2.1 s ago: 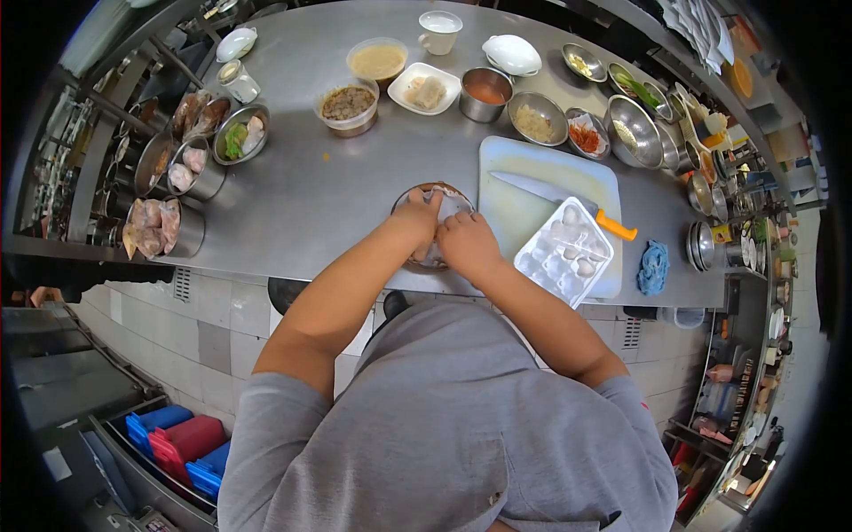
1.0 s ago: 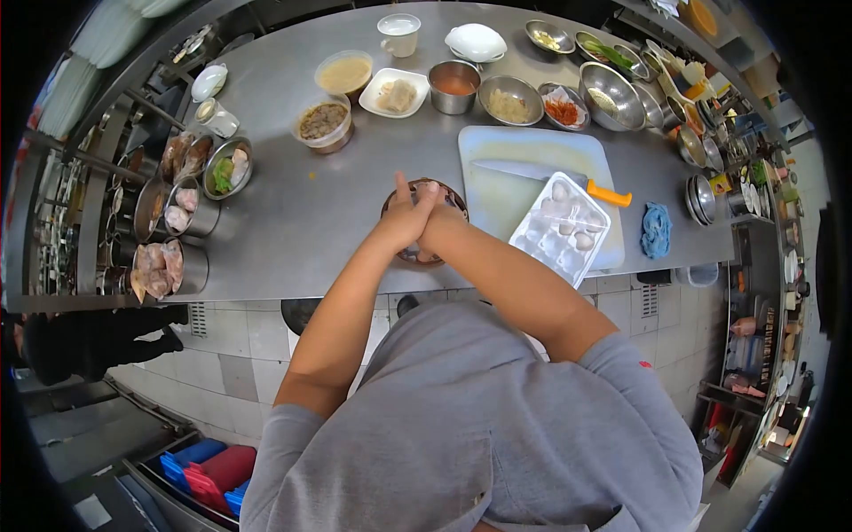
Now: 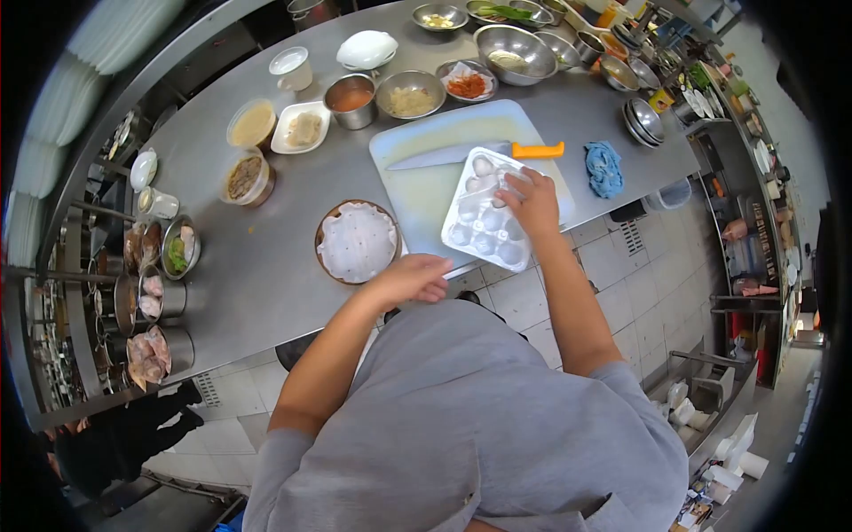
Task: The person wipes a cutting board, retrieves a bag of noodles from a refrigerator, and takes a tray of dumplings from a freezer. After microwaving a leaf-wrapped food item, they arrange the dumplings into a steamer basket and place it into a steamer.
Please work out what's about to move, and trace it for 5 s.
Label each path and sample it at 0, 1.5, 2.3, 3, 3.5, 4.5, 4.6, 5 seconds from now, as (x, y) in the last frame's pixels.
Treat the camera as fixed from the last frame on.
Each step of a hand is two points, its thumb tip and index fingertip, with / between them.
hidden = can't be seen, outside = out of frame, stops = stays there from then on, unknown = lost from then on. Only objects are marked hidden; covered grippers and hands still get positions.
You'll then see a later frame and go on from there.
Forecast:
white plastic dumpling tray: (494, 209) (352, 246) (249, 292) (230, 291) stops
left hand: (443, 256)/(442, 266) (375, 293)/(371, 265) (239, 314)/(249, 310) (343, 260)/(325, 250) (356, 261)/(339, 243) (335, 232)/(338, 214) (336, 229)/(337, 211) (361, 238)/(354, 217)
right hand: (502, 190)/(511, 175) (464, 206)/(471, 202) (464, 206)/(470, 203) (401, 264)/(390, 233) (403, 261)/(395, 230) (407, 260)/(400, 232) stops

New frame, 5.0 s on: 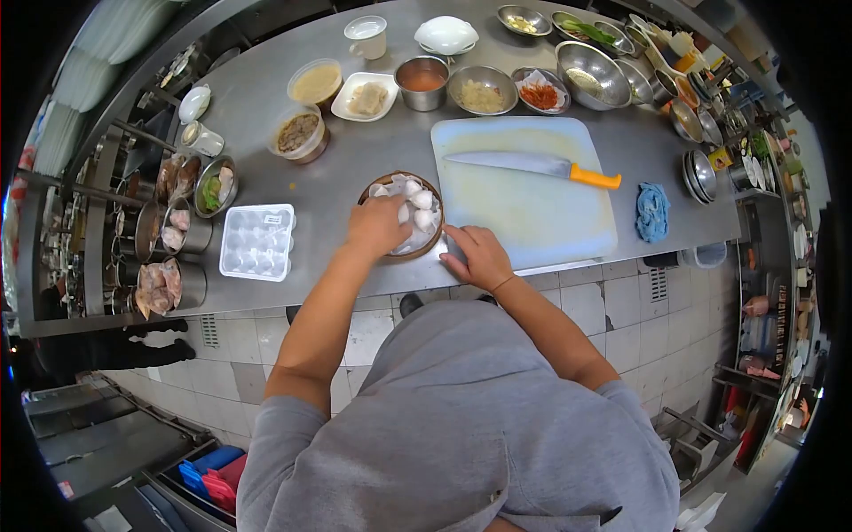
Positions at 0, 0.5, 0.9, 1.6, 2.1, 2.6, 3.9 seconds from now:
white dumpling: (422, 199) (422, 199) (423, 199) (402, 236) hidden hidden (407, 241)
left hand: (404, 222)/(403, 199) (400, 213)/(396, 196) (418, 210)/(411, 186) (410, 242)/(398, 225) (423, 222)/(427, 205) (421, 218)/(422, 197) (417, 192)/(411, 179)

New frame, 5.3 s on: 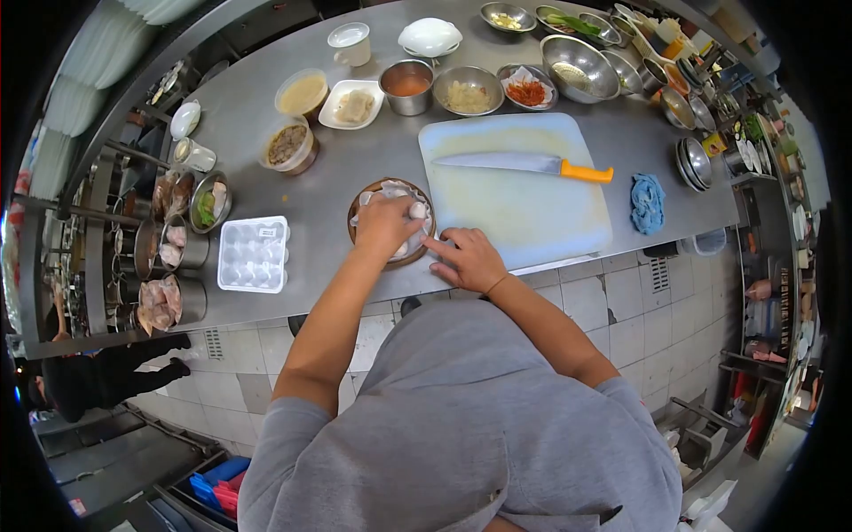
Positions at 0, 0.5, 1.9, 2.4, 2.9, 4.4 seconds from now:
round bamboo steamer basket: (391, 221) (391, 221) (391, 221) (391, 221) (391, 221) (545, 250)
white paper steamer liner: (399, 221) (399, 221) (399, 221) (399, 221) (399, 221) (534, 241)
white dumpling: (369, 202) (369, 202) (369, 202) (369, 202) (369, 202) (526, 208)
white dumpling: hidden hidden hidden hidden (364, 242) (519, 235)
white dumpling: (393, 222) (393, 222) (393, 222) (393, 222) (393, 222) (545, 249)
white dumpling: hidden (399, 197) (399, 197) (399, 197) (399, 197) (558, 223)
white dumpling: (401, 249) (401, 249) (402, 246) (398, 248) (398, 248) (518, 274)
white dumpling: (417, 210) (417, 212) (417, 212) (417, 212) (417, 212) (558, 272)
left hand: (414, 218)/(408, 204) (389, 229)/(391, 209) (398, 246)/(395, 235) (373, 239)/(369, 225) (292, 284)/(282, 281) (499, 251)/(494, 265)
right hand: (437, 264)/(425, 237) (434, 265)/(424, 236) (434, 264)/(425, 234) (432, 264)/(423, 232) (432, 258)/(431, 224) (559, 438)/(559, 443)

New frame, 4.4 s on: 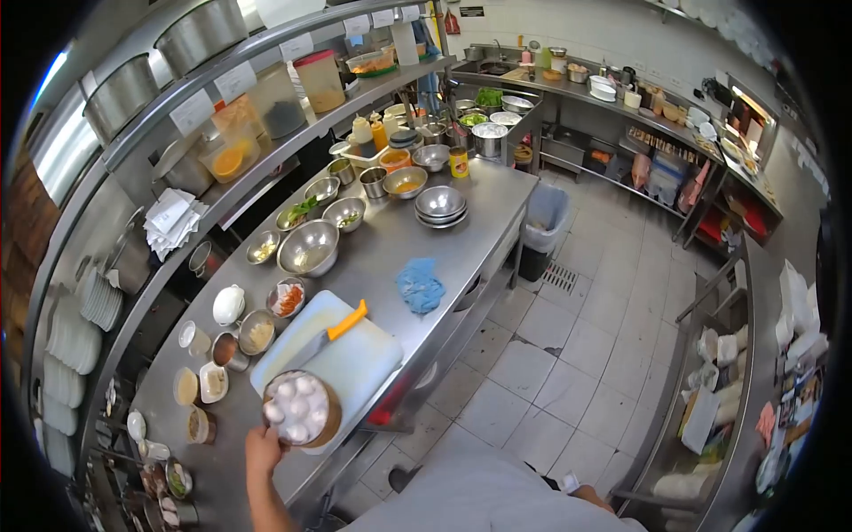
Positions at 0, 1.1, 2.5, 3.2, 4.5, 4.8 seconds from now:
round bamboo steamer basket: (301, 408) (527, 204) (585, 118) (560, 99) (446, 79) (418, 77)
white paper steamer liner: (297, 407) (527, 206) (585, 120) (559, 100) (446, 80) (418, 78)
white dumpling: (285, 391) (507, 207) (574, 120) (552, 104) (443, 84) (413, 82)
white dumpling: (274, 412) (524, 214) (586, 120) (564, 100) (452, 79) (422, 77)
white dumpling: (298, 408) (528, 209) (585, 121) (560, 101) (446, 81) (418, 79)
white dumpling: (305, 386) (521, 197) (579, 116) (552, 99) (439, 81) (411, 79)
white dumpling: (297, 432) (542, 218) (595, 125) (568, 103) (452, 81) (425, 78)
white dumpling: (317, 415) (537, 197) (588, 115) (558, 95) (441, 77) (415, 75)
left hand: (272, 427)/(281, 436) (506, 203)/(502, 212) (577, 115)/(575, 120) (556, 98)/(556, 103) (447, 79)/(448, 82) (415, 77)/(415, 81)
right hand: (561, 486)/(570, 486) (619, 335)/(623, 339) (663, 222)/(665, 228) (573, 110)/(572, 111) (491, 80)/(493, 81) (489, 66)/(492, 67)

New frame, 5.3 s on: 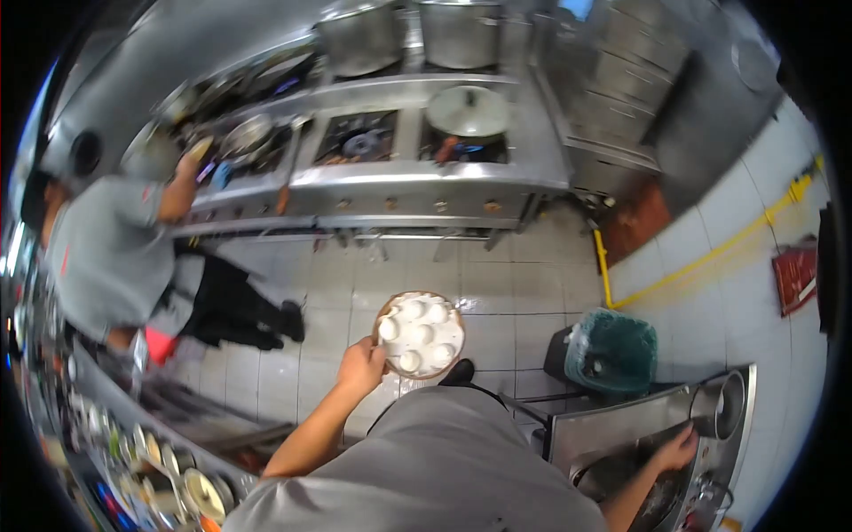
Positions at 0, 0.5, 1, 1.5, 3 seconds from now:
round bamboo steamer basket: (419, 335) (489, 207) (514, 138) (548, 137) (603, 126)
white paper steamer liner: (419, 335) (490, 207) (514, 138) (548, 136) (604, 124)
white dumpling: (389, 327) (464, 193) (493, 127) (531, 128) hidden
white dumpling: (410, 360) (479, 225) (505, 148) (551, 149) hidden
white dumpling: (422, 334) (493, 206) (516, 139) (550, 137) hidden
white dumpling: (413, 310) (489, 184) (513, 124) (538, 121) hidden
white dumpling: (442, 354) (509, 230) (530, 154) (565, 151) hidden
white dumpling: (437, 313) (508, 194) (532, 133) (551, 128) hidden
stainless steel steamer drawer: (610, 120) (610, 120) (610, 120) (612, 120) (639, 184)
left hand: (379, 346)/(379, 349) (455, 202)/(458, 208) (486, 130)/(484, 136) (534, 134)/(536, 143) (593, 124)/(588, 131)
right hand: (691, 422)/(696, 427) (568, 222)/(572, 212) (572, 200)/(575, 197) (619, 109)/(620, 107) (670, 147)/(669, 150)

